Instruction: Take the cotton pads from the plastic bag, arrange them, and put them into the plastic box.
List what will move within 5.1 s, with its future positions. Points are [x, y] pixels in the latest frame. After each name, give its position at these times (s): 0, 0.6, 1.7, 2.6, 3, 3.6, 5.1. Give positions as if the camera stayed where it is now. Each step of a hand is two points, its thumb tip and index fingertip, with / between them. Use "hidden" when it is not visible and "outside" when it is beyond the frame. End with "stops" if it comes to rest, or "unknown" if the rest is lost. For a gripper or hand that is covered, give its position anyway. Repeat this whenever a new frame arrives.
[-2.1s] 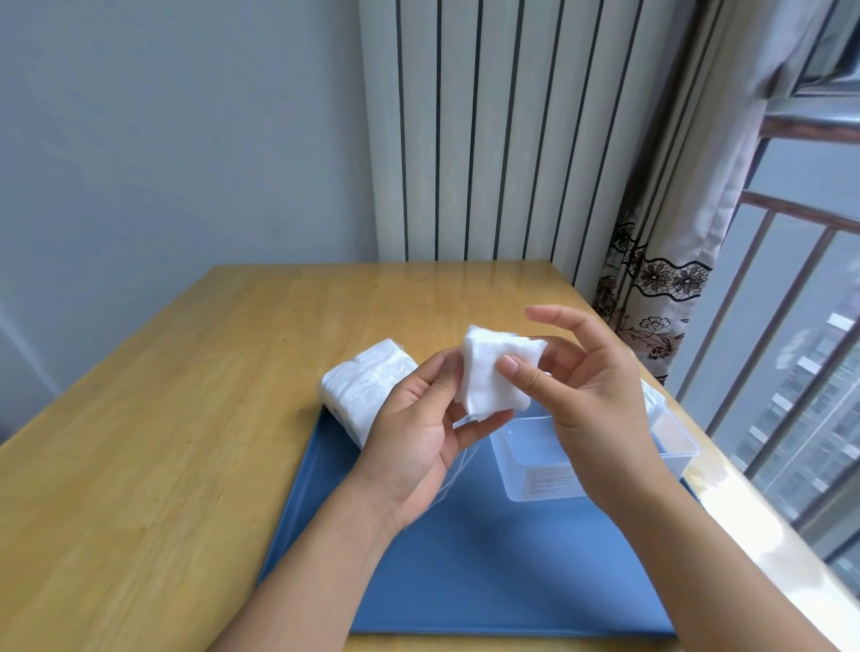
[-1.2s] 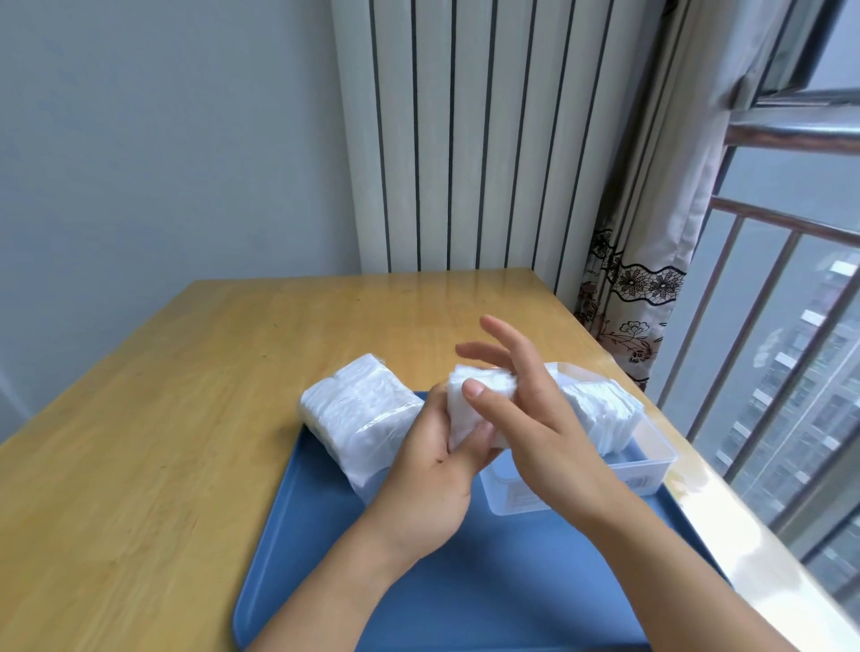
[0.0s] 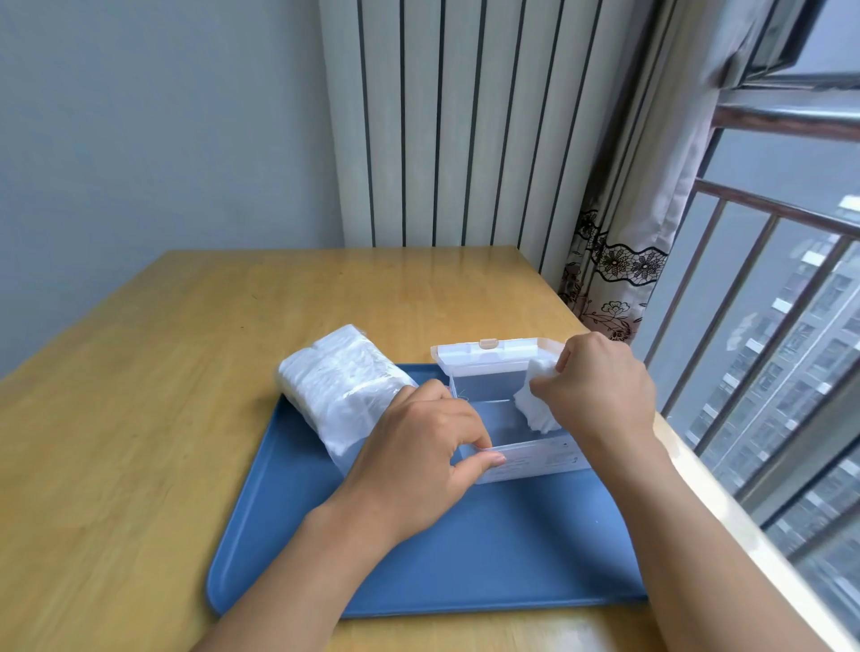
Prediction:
clear plastic bag of cotton pads: [344, 393] [344, 393] [359, 408] [375, 407] [378, 411] [373, 410] [330, 374]
small stack of white cotton pads: [539, 397] [533, 378] [531, 388] [531, 388] [531, 388] [531, 388] hidden
small stack of white cotton pads: hidden hidden hidden hidden hidden [408, 431] [446, 367]
left hand: [506, 450]/[485, 457] [505, 449]/[486, 453] [359, 409]/[328, 353] [370, 379]/[353, 362] [383, 426]/[356, 353] [378, 419]/[351, 346] [448, 360]/[435, 309]
right hand: [554, 379]/[569, 380] [494, 394]/[520, 436] [407, 437]/[400, 412] [428, 455]/[427, 405] [424, 453]/[420, 410] [427, 440]/[423, 426] [430, 389]/[449, 300]

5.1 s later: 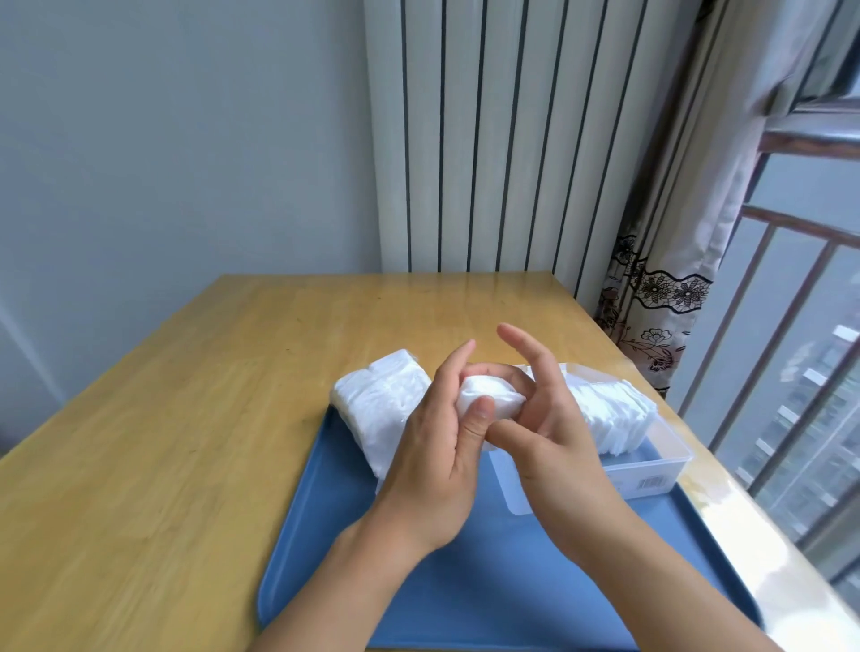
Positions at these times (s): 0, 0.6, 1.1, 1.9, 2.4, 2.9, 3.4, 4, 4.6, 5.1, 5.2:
small stack of white cotton pads: [489, 399] [479, 401] [469, 387] [474, 391] [487, 413] [485, 415] [479, 409] [473, 394] [486, 398] stops
left hand: [493, 393]/[478, 341] [502, 391]/[478, 400] [489, 391]/[491, 367] [491, 400]/[511, 377] [497, 416]/[520, 397] [486, 427]/[516, 394] [484, 420]/[505, 396] [472, 399]/[499, 390] [458, 375]/[520, 378] [464, 363]/[520, 383] [465, 366]/[520, 384]
right hand: [473, 420]/[492, 333] [484, 384]/[496, 351] [484, 391]/[497, 368] [485, 388]/[499, 396] [489, 399]/[515, 379] [488, 395]/[486, 369] [495, 395]/[493, 390] [498, 398]/[494, 398] [496, 389]/[498, 357] [503, 391]/[503, 374] [503, 388]/[502, 375]

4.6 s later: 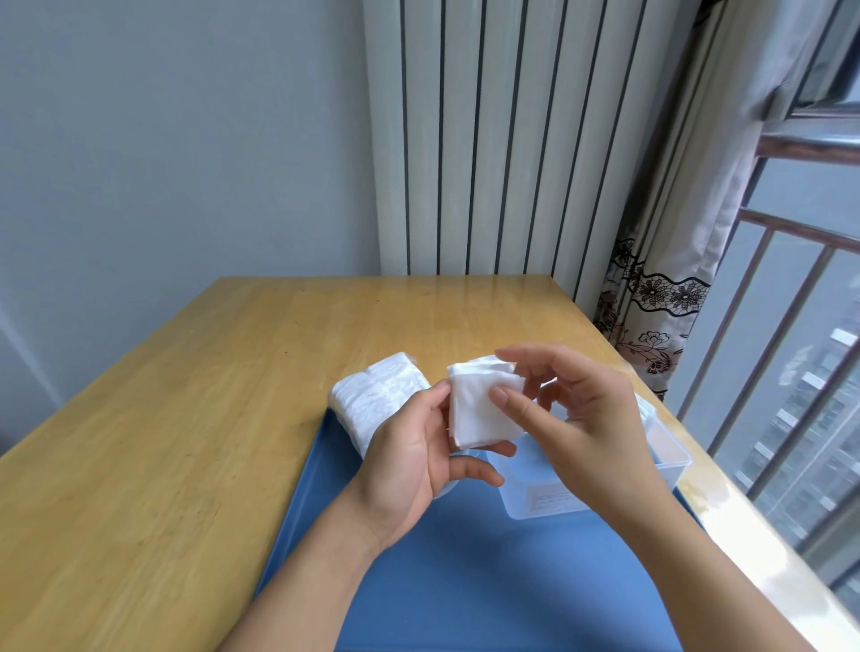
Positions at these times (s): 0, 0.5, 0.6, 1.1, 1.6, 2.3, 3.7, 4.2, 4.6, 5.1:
small stack of white cotton pads: [485, 402] [487, 399] [488, 400] [489, 402] [497, 408] [495, 409] [500, 410] [492, 411] [563, 368] [536, 425]
left hand: [457, 378]/[519, 381] [463, 366]/[519, 386] [464, 370]/[519, 388] [457, 380]/[503, 385] [465, 379]/[510, 385] [461, 382]/[510, 389] [488, 385]/[517, 386] [511, 442]/[528, 413] [498, 422]/[475, 368] [554, 498]/[551, 481]
right hand: [495, 393]/[498, 360] [502, 394]/[502, 378] [502, 391]/[501, 379] [500, 395]/[499, 390] [496, 395]/[495, 375] [497, 402]/[503, 399] [491, 401]/[497, 390] [479, 395]/[471, 346] [565, 347]/[574, 385] [539, 412]/[573, 433]

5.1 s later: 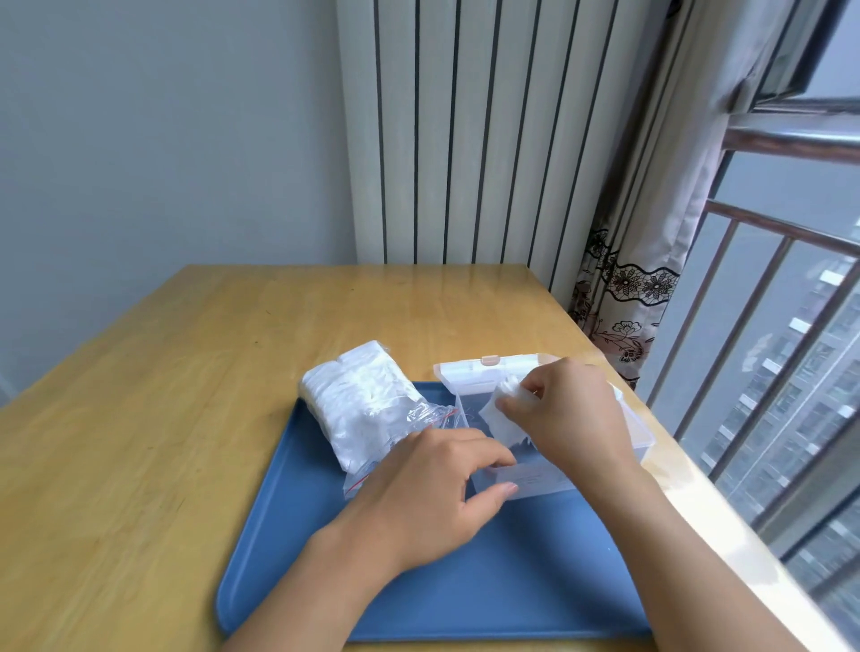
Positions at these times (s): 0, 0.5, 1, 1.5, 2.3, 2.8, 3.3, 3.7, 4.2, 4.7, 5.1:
clear plastic bag of cotton pads: [368, 410] [368, 410] [368, 410] [374, 422] [365, 433] [365, 432] [364, 425] [357, 419] [333, 406] stops
small stack of white cotton pads: hidden hidden hidden hidden hidden hidden [392, 466] [429, 464] [467, 398] [458, 391] [441, 380]
left hand: [522, 482]/[520, 466] [518, 484]/[521, 466] [344, 352]/[319, 326] [335, 372]/[339, 386] [349, 374]/[341, 408] [341, 383]/[338, 393] [326, 369]/[327, 381] [310, 368]/[314, 378] [505, 416]/[452, 315] [496, 405]/[456, 346] [441, 407]/[450, 366]
right hand: [510, 398]/[544, 418] [498, 360]/[545, 383] [469, 399]/[462, 416] [414, 455]/[383, 402] [382, 485]/[359, 422] [386, 490]/[374, 448] [399, 490]/[393, 463] [442, 480]/[437, 446] [462, 420]/[441, 326] [477, 402]/[441, 333] [417, 416]/[428, 335]

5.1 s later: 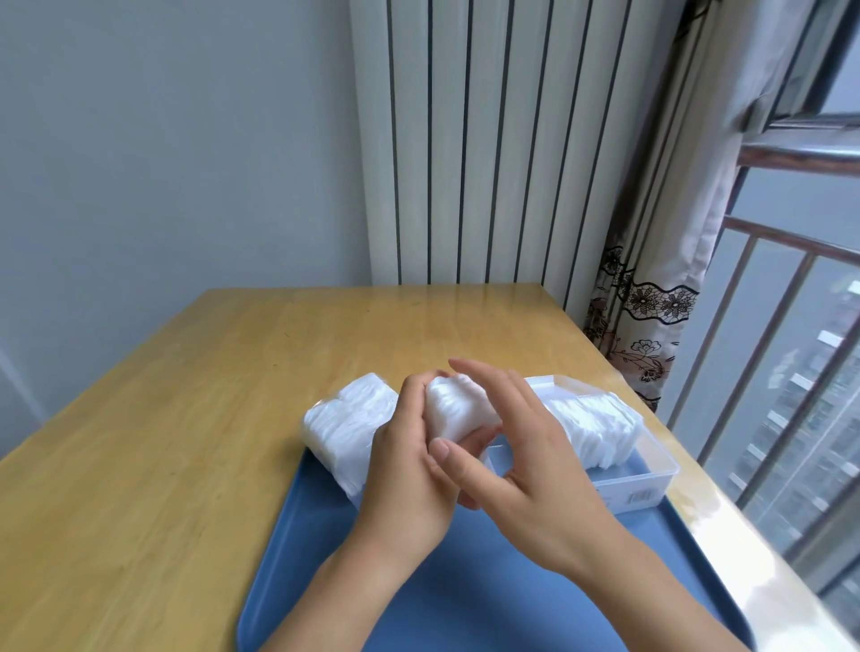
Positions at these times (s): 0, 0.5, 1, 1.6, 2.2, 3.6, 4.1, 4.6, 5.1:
clear plastic bag of cotton pads: [351, 432] [351, 432] [351, 432] [351, 432] [351, 432] [377, 462] [374, 463] [379, 463] [372, 437]
small stack of white cotton pads: [460, 409] [472, 423] [524, 399] [520, 431] [511, 448] [516, 441] hidden hidden hidden
small stack of white cotton pads: hidden hidden hidden hidden hidden hidden hidden [423, 482] [432, 461]
left hand: [459, 435]/[468, 394] [501, 451]/[484, 423] [526, 469]/[506, 454] [546, 523]/[532, 497] [534, 515]/[530, 489] [390, 455]/[363, 408] [383, 458]/[376, 420] [388, 455]/[379, 416] [369, 425]/[343, 383]
right hand: [436, 446]/[446, 364] [447, 450]/[447, 388] [529, 393]/[527, 401] [517, 433]/[531, 393] [509, 431]/[499, 460] [462, 499]/[405, 471] [445, 519]/[433, 472] [467, 509]/[434, 468] [446, 471]/[441, 461]

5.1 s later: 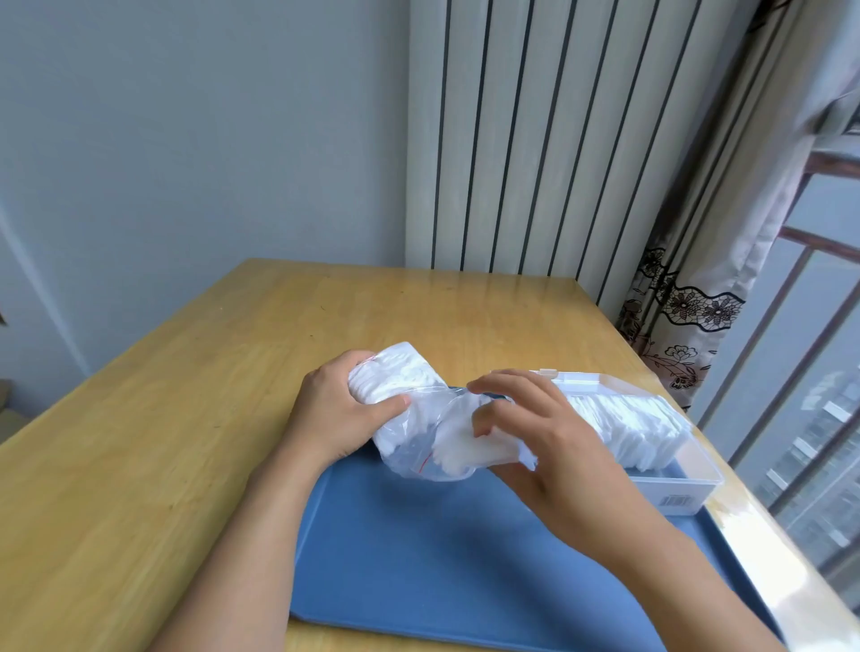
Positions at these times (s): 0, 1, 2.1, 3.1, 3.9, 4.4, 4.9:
small stack of white cotton pads: [473, 438] [503, 390] [526, 403] [518, 418] [513, 412] [517, 419] [520, 412]
left hand: [406, 400]/[383, 357] [523, 382]/[517, 373] [536, 430]/[526, 384] [509, 380]/[521, 376] [480, 382]/[532, 383] [500, 394]/[546, 394] [483, 385]/[545, 384]
right hand: [485, 449]/[482, 439] [512, 409]/[535, 321] [501, 415]/[538, 315] [530, 389]/[494, 345] [516, 426]/[504, 375] [517, 437]/[500, 392] [514, 419]/[505, 398]

